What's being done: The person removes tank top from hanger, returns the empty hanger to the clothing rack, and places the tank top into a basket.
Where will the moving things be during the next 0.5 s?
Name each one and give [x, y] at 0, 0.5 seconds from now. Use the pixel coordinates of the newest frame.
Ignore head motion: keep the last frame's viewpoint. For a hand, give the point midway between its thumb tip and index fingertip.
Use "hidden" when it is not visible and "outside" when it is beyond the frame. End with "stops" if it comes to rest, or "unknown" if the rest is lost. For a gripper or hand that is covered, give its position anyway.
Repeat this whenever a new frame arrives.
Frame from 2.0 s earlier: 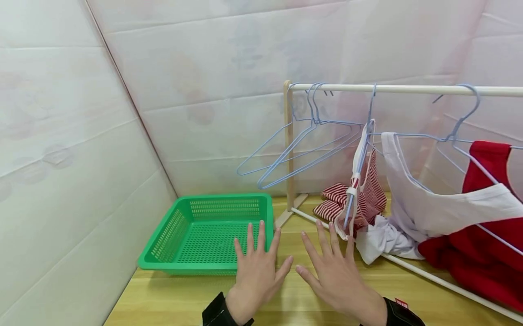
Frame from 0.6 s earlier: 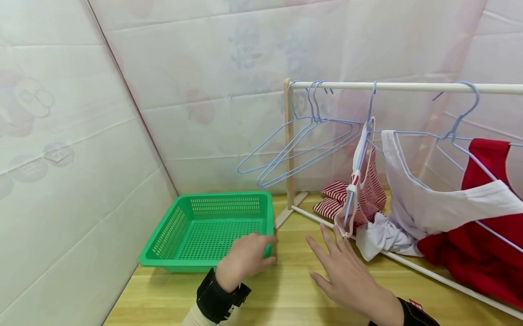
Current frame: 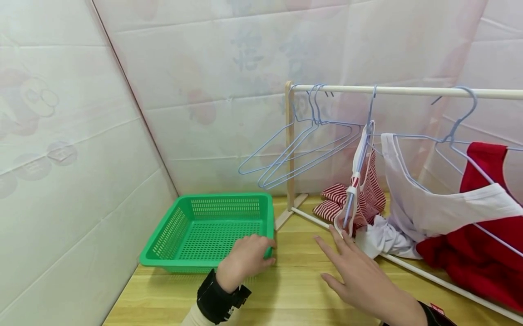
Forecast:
right hand: [322, 259] [338, 259]

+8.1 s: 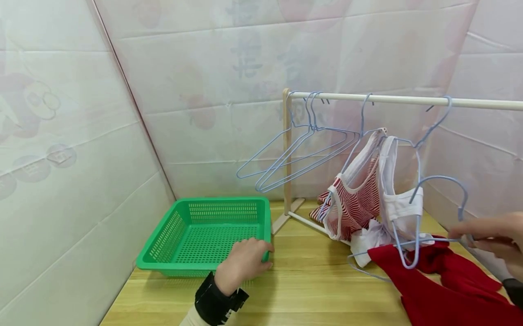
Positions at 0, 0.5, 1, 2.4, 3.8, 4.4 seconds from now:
red tank top: hidden [424, 291] [409, 289] [377, 287] [369, 288] [370, 287]
light blue wire hanger: hidden [417, 238] [389, 236] [359, 239] [352, 247] [350, 246]
left hand: [276, 263] [276, 263] [277, 264] [276, 267] [282, 259] [303, 256]

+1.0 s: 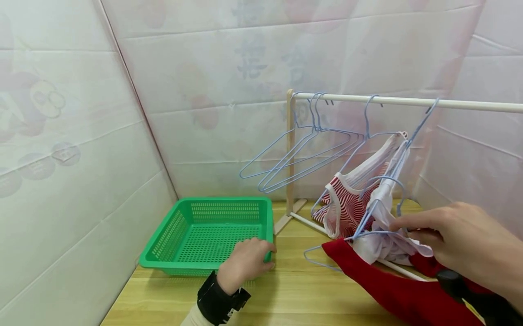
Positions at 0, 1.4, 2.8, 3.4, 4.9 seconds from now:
red tank top: [413, 292] [380, 290] [372, 291] stops
light blue wire hanger: [392, 238] [362, 241] [354, 249] [353, 248] [356, 245]
left hand: [279, 264] [278, 268] [284, 259] [306, 257] [287, 251]
right hand: [409, 239] [365, 241] [358, 250] [358, 250] [365, 247]

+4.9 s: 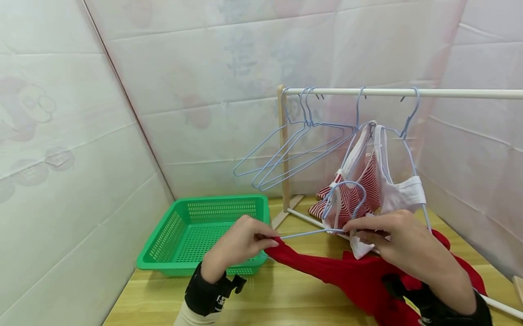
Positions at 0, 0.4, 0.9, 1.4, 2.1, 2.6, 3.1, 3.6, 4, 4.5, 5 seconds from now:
red tank top: [368, 280] [368, 278] [363, 272] [359, 267] [360, 268] [361, 275] [363, 280] stops
light blue wire hanger: [350, 237] [354, 234] [359, 231] [360, 229] [357, 225] [353, 223] [349, 223] [341, 223] [341, 220] [349, 209] [355, 202]
left hand: [283, 246] [277, 242] [269, 238] [263, 237] [265, 238] [274, 241] [285, 249] [290, 253] [287, 250] [285, 248] [281, 246]
right hand: [359, 238] [363, 236] [369, 234] [367, 227] [369, 223] [363, 222] [359, 221] [352, 223] [355, 221] [366, 212] [374, 204]

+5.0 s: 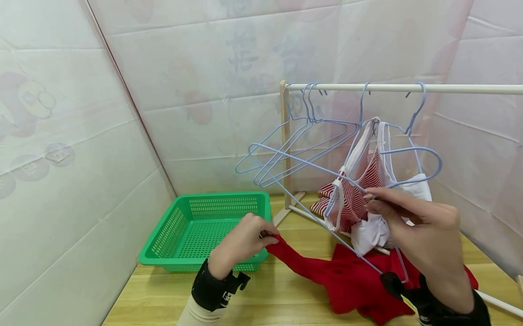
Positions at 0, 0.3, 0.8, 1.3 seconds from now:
light blue wire hanger: [358, 200] [358, 201] [368, 201] [374, 208]
right hand: [377, 202] [379, 200] [387, 199] [393, 210]

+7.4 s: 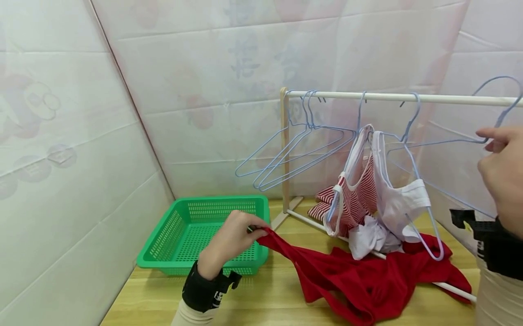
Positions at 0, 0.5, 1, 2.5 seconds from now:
red tank top: [368, 276] [338, 265] [318, 254] [313, 254]
light blue wire hanger: [484, 152] [477, 159] [473, 163] [455, 168]
left hand: [273, 235] [249, 211] [219, 196] [207, 210]
right hand: [499, 148] [495, 155] [492, 159] [493, 174]

